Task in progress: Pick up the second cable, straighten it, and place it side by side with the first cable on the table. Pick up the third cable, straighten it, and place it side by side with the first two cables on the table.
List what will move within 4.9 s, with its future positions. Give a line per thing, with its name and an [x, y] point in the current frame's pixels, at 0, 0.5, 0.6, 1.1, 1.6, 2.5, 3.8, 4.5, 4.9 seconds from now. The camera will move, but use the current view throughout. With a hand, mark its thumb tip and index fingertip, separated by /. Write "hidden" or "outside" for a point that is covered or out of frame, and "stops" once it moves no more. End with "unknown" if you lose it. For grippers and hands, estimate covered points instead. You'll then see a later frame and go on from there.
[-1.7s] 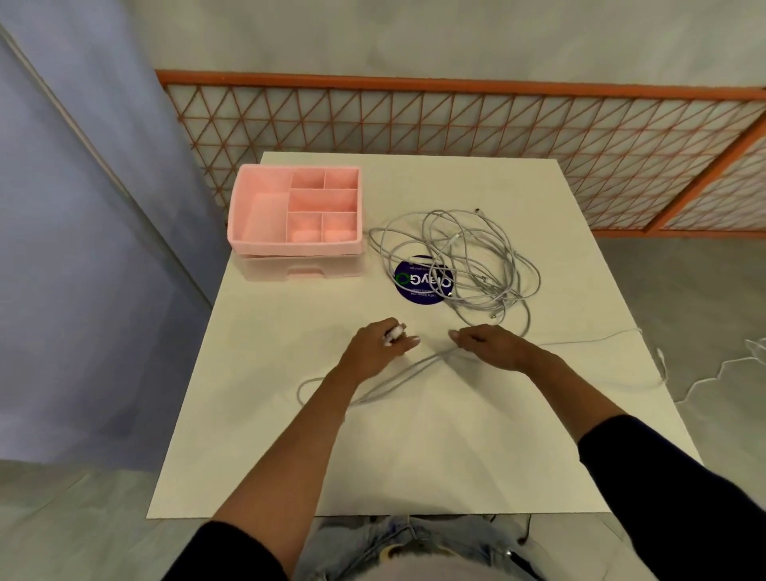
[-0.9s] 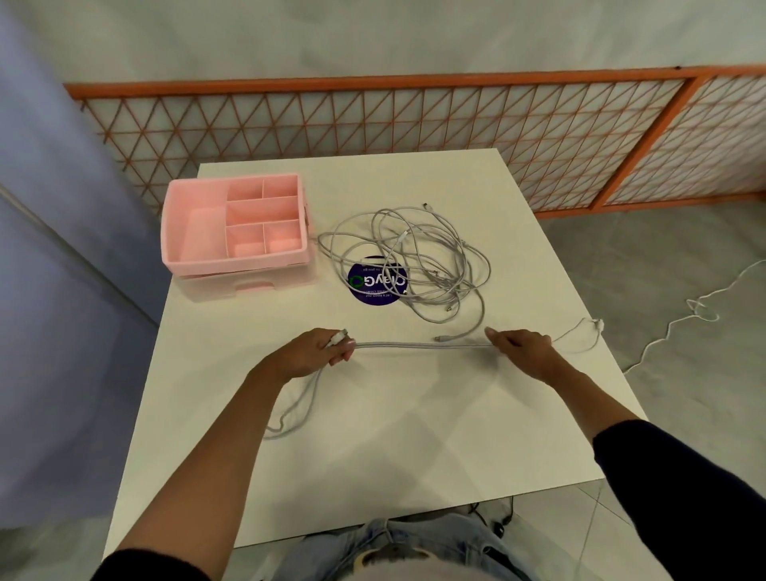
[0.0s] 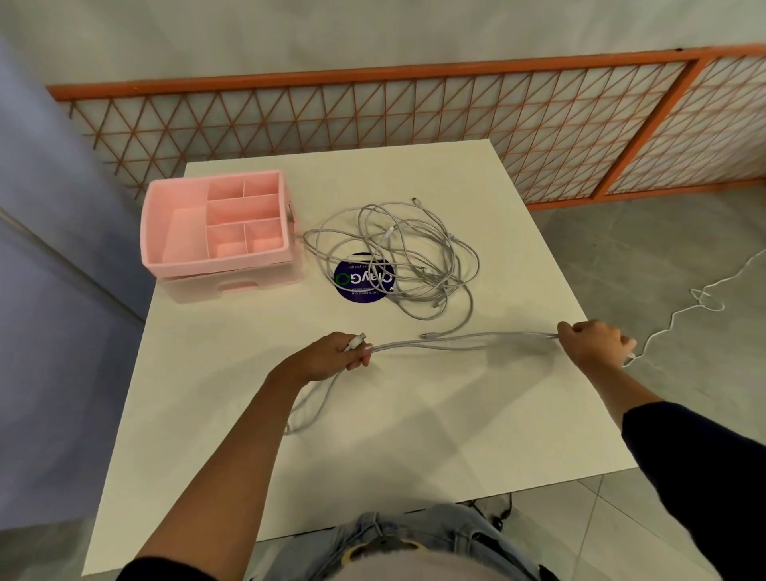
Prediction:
bunch of grey charging cables: [419, 343] [388, 347] [389, 344] [379, 342] [368, 347] [363, 346] [378, 337] [365, 347] [333, 346]
grey charging cable: [425, 266] [425, 266] [425, 266] [425, 266] [425, 266] [432, 267] [389, 275] [415, 268] [408, 275]
left hand: [371, 345]/[366, 365] [383, 339]/[380, 359] [382, 341]/[380, 360] [259, 281]/[279, 299] [189, 314]/[203, 322] [234, 272]/[257, 285] [261, 215]/[278, 228] [156, 233]/[179, 247] [195, 227]/[217, 237]
right hand: [570, 326]/[570, 351] [392, 332]/[404, 364] [394, 330]/[417, 353] [454, 330]/[469, 349] [490, 336]/[493, 332] [432, 265]/[427, 267] [316, 249]/[313, 264] [430, 267]/[424, 277] [250, 301]/[250, 313]

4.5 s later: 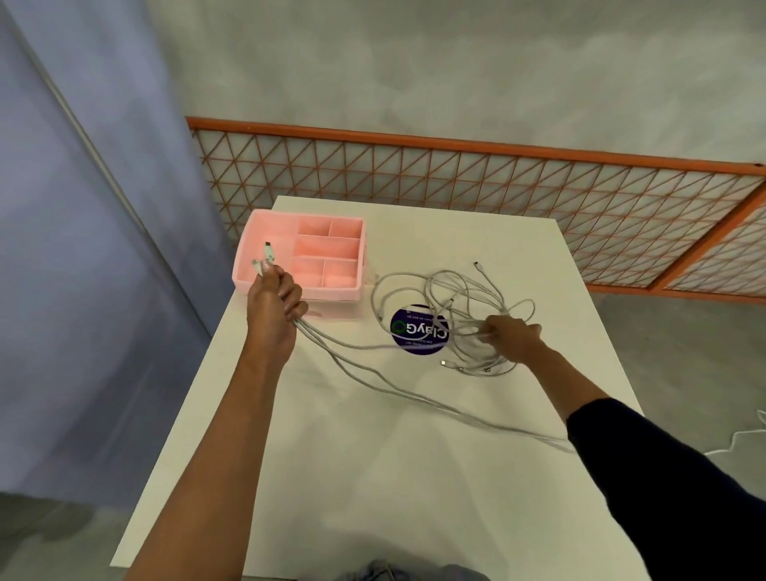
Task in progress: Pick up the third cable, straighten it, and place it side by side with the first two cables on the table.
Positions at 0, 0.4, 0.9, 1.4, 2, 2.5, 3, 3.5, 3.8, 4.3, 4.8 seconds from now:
bunch of grey charging cables: [425, 400] [395, 393] [371, 389] [329, 337] [373, 369] [382, 369] [402, 400] [413, 422] [413, 424] [413, 422] [409, 419]
grey charging cable: [476, 332] [472, 338] [472, 342] [472, 342] [474, 344] [481, 355] [488, 335] [442, 308] [433, 308] [421, 300] [416, 309]
left hand: [266, 260]/[283, 275] [300, 261]/[317, 273] [285, 262]/[311, 270] [278, 269]/[295, 290] [227, 271]/[248, 287] [188, 278]/[206, 293] [161, 296]/[180, 309] [312, 268]/[324, 287] [358, 273]/[365, 297] [312, 275]/[320, 299] [283, 262]/[295, 282]
right hand: [490, 332]/[483, 342] [330, 334]/[324, 344] [334, 342]/[331, 372] [336, 337]/[350, 364] [401, 377]/[412, 401] [461, 372]/[478, 406] [538, 328]/[537, 340] [423, 284]/[420, 290] [406, 283]/[407, 282] [476, 299]/[478, 297] [495, 327]/[495, 326]

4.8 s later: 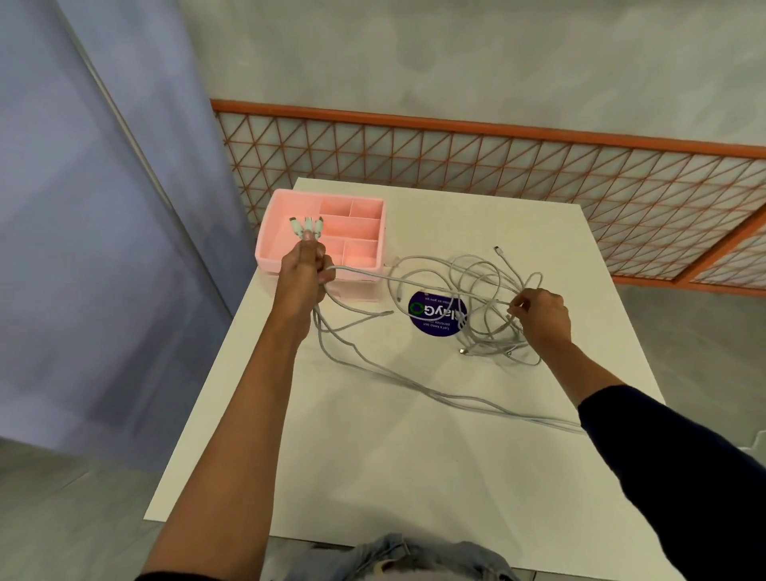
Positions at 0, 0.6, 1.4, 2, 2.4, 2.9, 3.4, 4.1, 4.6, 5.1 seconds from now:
bunch of grey charging cables: [429, 393] [425, 391] [426, 389] [431, 392] [436, 396] [436, 393] [389, 382] [379, 358] [350, 339] [379, 380]
grey charging cable: [437, 287] [431, 261] [432, 277] [415, 295] [426, 346] [495, 421] [470, 440] [482, 443] [459, 448] [483, 439]
left hand: [308, 237]/[320, 256] [291, 248]/[303, 265] [287, 244]/[302, 265] [357, 253]/[362, 280] [304, 246]/[316, 272] [283, 241]/[296, 258] [315, 219]/[329, 244] [246, 246]/[264, 261] [280, 246]/[296, 259] [221, 232]/[241, 246]
right hand: [515, 309]/[515, 309] [548, 256]/[543, 253] [531, 286]/[544, 289] [447, 333]/[440, 284] [435, 349]/[432, 361] [522, 384]/[525, 373] [331, 324]/[338, 345] [395, 370]/[404, 381] [341, 330]/[332, 316] [396, 387]/[406, 410]

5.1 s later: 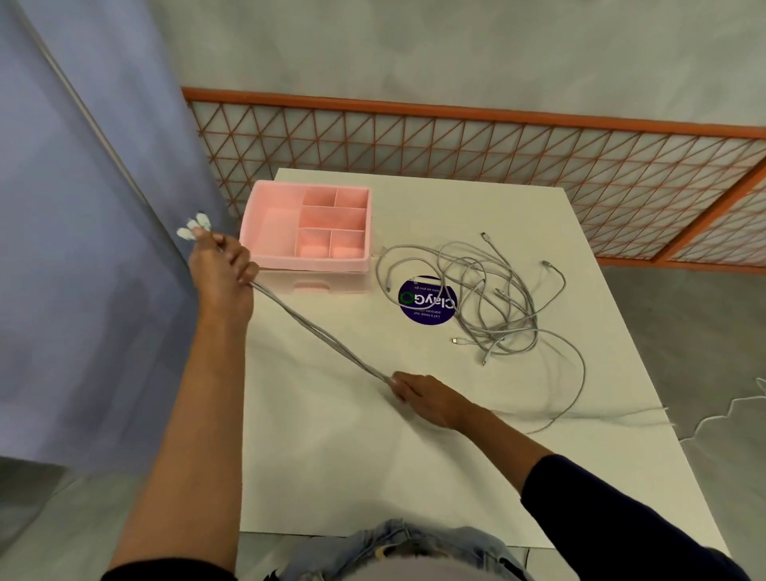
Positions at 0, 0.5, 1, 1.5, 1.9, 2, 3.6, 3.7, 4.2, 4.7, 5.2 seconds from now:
bunch of grey charging cables: [373, 371] [382, 385] [416, 372] [423, 375] [444, 375] [447, 373] [474, 375] [478, 375] [478, 370] [484, 379] [468, 369]
grey charging cable: [479, 424] [526, 414] [548, 411] [548, 397] [545, 385] [549, 385] [539, 377] [544, 374] [540, 366] hidden hidden
left hand: [200, 226]/[223, 241] [349, 271]/[355, 300] [407, 390]/[389, 364] [368, 370]/[351, 351] [353, 367]/[341, 349] [352, 364]/[339, 346] [380, 362]/[368, 341] [382, 361]/[369, 340] [385, 350]/[370, 330] [393, 347]/[377, 329] [408, 336]/[392, 319]
right hand: [390, 377]/[401, 400] [401, 380]/[424, 403] [421, 355]/[437, 381] [489, 359]/[500, 394] [565, 361]/[576, 396] [589, 360]/[595, 394] [692, 380]/[713, 370] [713, 368]/[723, 367] unknown

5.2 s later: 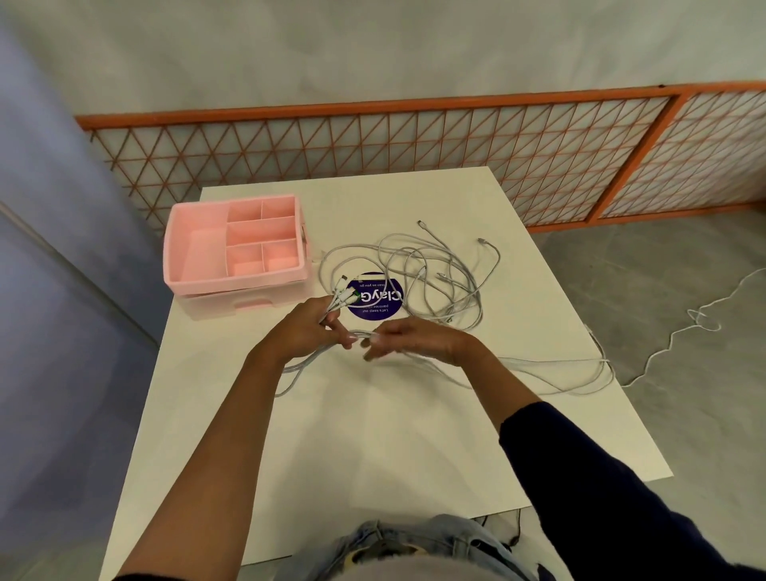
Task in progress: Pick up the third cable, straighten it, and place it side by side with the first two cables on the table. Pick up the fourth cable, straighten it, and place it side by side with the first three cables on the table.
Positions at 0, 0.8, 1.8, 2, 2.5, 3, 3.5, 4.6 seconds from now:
bunch of grey charging cables: [413, 357] [413, 352] [380, 337] [379, 347] [380, 361] [376, 360] [361, 352] [379, 351]
grey charging cable: [388, 254] [388, 254] [388, 254] [388, 254] [388, 254] [388, 254] [366, 251] [347, 258]
left hand: [351, 337]/[330, 323] [345, 351]/[327, 334] [339, 292]/[341, 306] [264, 275]/[275, 301] [220, 315]/[226, 326] [199, 305]/[233, 307] [239, 296]/[250, 301] [270, 278]/[287, 285]
right hand: [366, 349]/[368, 356] [485, 358]/[489, 366] [393, 344]/[406, 361] [404, 335]/[428, 360] [421, 365]/[431, 382] [408, 316]/[407, 324] [361, 273]/[349, 259] [329, 247]/[326, 248]

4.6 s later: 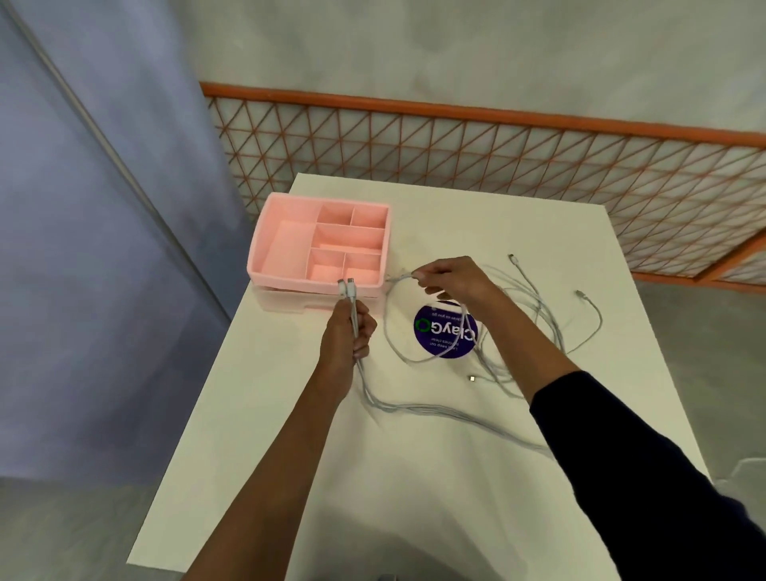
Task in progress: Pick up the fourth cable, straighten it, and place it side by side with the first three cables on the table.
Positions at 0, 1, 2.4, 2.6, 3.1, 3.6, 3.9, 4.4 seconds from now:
bunch of grey charging cables: [449, 412] [440, 427] [441, 435] [443, 434] [461, 456] stops
grey charging cable: [431, 287] [444, 293] [491, 419] [501, 407] [481, 264] [423, 350] [419, 331] [408, 295]
left hand: [350, 299]/[367, 313] [377, 309]/[397, 316] [263, 306]/[273, 311] [256, 309]/[264, 314] [298, 314]/[308, 318] [375, 331]/[381, 346] [360, 317]/[367, 332] [346, 314]/[351, 336]
right hand: [417, 276]/[414, 276] [382, 345]/[401, 338] [492, 416]/[509, 443] [507, 412]/[515, 431] [515, 284]/[502, 310] [406, 354]/[421, 372] [445, 343]/[448, 349] [484, 244]/[476, 237]

